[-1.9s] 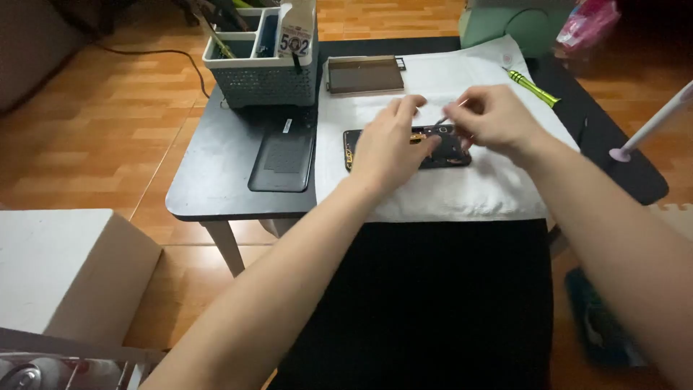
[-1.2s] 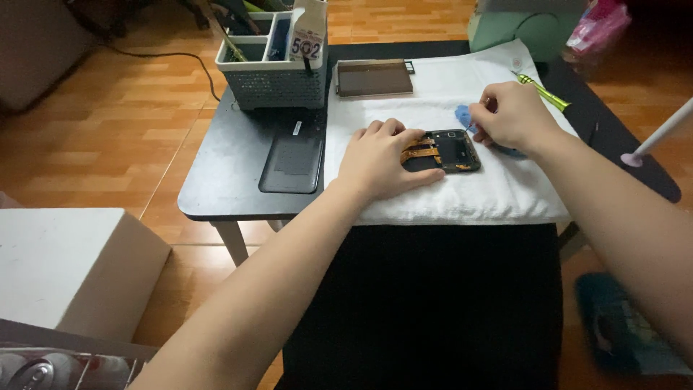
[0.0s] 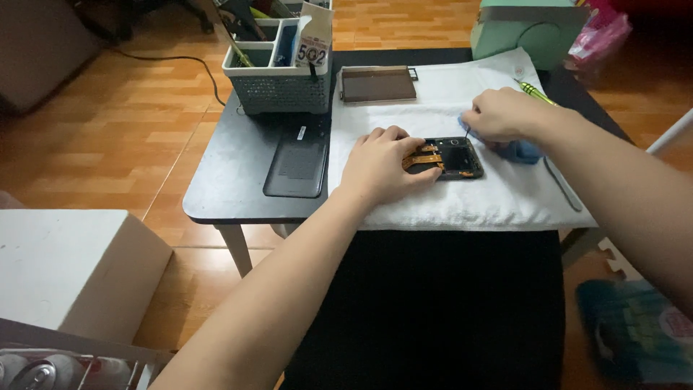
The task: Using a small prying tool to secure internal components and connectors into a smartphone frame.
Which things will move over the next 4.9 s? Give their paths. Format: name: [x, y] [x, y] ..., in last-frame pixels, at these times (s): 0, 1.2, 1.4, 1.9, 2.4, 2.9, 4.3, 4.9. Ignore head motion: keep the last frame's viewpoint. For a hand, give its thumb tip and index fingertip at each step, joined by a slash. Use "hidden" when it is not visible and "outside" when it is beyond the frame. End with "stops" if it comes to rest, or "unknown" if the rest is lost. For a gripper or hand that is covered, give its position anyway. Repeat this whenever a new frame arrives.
left hand: [438, 173]/[422, 144] [438, 175]/[422, 144] [437, 174]/[423, 142] [442, 175]/[443, 155] [446, 167]/[439, 160] stops
right hand: [466, 112]/[481, 128] [469, 121]/[465, 120] [469, 119]/[464, 116] [463, 114]/[461, 112] [465, 123]/[460, 111] [467, 126]/[460, 107] [460, 144]/[472, 141] [461, 144]/[473, 145]

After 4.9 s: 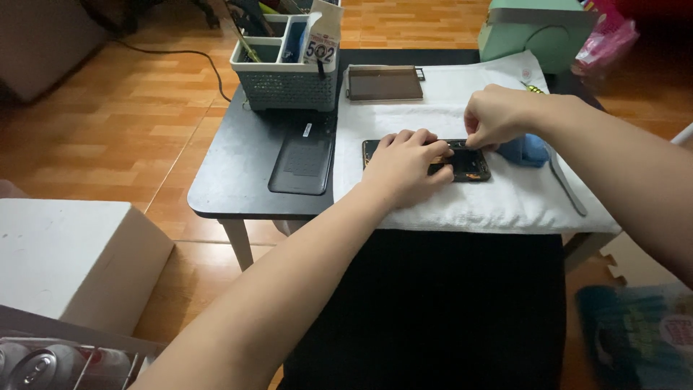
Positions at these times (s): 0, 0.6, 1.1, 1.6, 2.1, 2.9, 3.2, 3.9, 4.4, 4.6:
small thin metal screwdriver: hidden [478, 130] [477, 127] [446, 88] [423, 82] [455, 89] [454, 127] [452, 128] stops
right hand: [466, 145]/[478, 146] [479, 129]/[472, 126] [475, 127]/[471, 124] [446, 89]/[444, 87] [422, 87]/[422, 94] [446, 96]/[455, 96] [449, 116]/[458, 129] [443, 115]/[462, 130] [447, 114]/[468, 135] [445, 119]/[461, 133]

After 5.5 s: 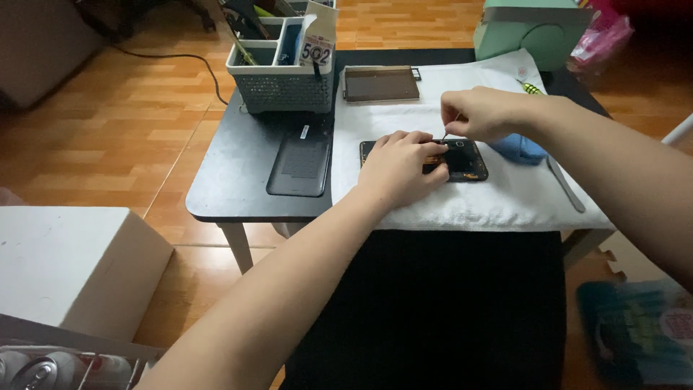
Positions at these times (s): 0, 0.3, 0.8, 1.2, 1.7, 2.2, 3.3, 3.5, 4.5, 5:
right hand: [448, 128]/[452, 126] [442, 119]/[440, 113] [440, 122]/[437, 126] [445, 126]/[436, 121] [447, 128]/[438, 120] [448, 129]/[439, 121] [451, 136]/[443, 138] [447, 141]/[442, 140] [443, 141]/[454, 142] [437, 134]/[455, 139]

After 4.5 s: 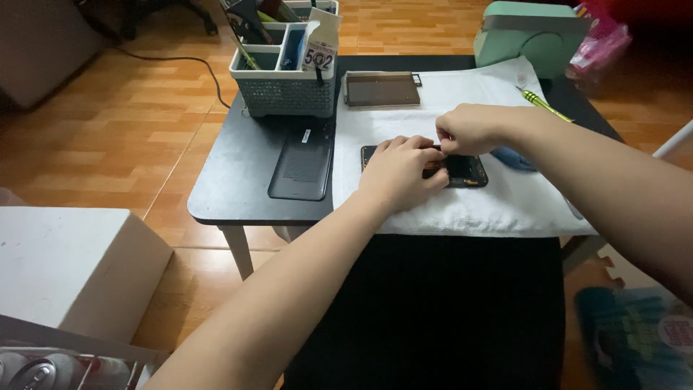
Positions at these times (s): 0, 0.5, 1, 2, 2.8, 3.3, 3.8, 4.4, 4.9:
small thin metal screwdriver: hidden hidden hidden hidden [474, 136] [471, 129] [453, 124] [443, 129] [439, 128]
left hand: [447, 174]/[441, 159] [447, 174]/[442, 159] [447, 162]/[446, 160] [439, 162]/[444, 160] [443, 168]/[443, 139] [444, 193]/[437, 114] [437, 181]/[419, 141] stops
right hand: [443, 146]/[453, 147] [437, 139]/[455, 144] [435, 96]/[434, 100] [420, 89]/[421, 88] [464, 144]/[485, 147] [458, 134]/[455, 149] [432, 129]/[445, 140] [428, 134]/[441, 145] [429, 134]/[437, 149]

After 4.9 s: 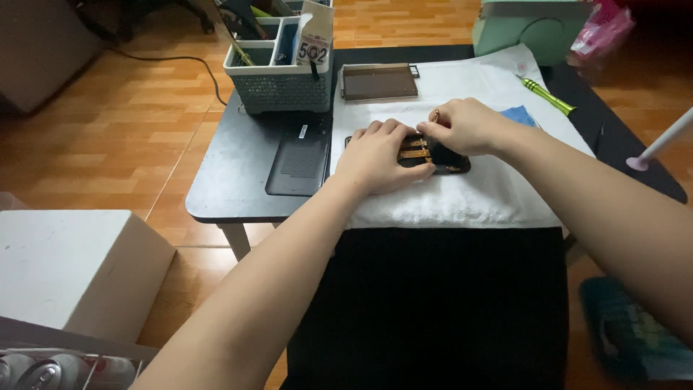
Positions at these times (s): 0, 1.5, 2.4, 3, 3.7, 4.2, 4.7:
small thin metal screwdriver: [434, 119] [441, 122] hidden hidden [430, 137] stops
left hand: [431, 168]/[413, 135] [427, 158]/[412, 138] [425, 160]/[412, 140] [431, 160]/[414, 134] [426, 176]/[425, 160] stops
right hand: [424, 126]/[433, 141] [429, 128]/[445, 143] [427, 126]/[429, 129] [431, 124]/[426, 125] [429, 128]/[427, 120] [429, 126]/[426, 124] [424, 126]/[427, 130]

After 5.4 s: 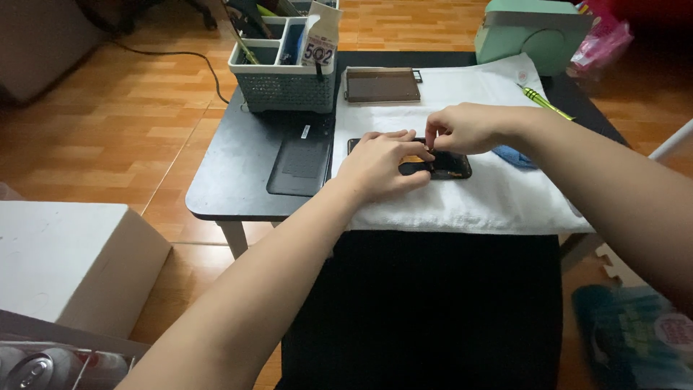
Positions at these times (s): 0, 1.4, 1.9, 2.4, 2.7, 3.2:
left hand: [427, 176]/[429, 164] [433, 177]/[427, 165] [432, 168]/[427, 163] [415, 135]/[390, 150] [407, 131]/[409, 146] [410, 136]/[412, 145]
right hand: [434, 144]/[432, 145] [430, 157]/[439, 157] [432, 138]/[442, 143] [423, 89]/[423, 96] [418, 87]/[417, 95] [442, 76]/[424, 81]

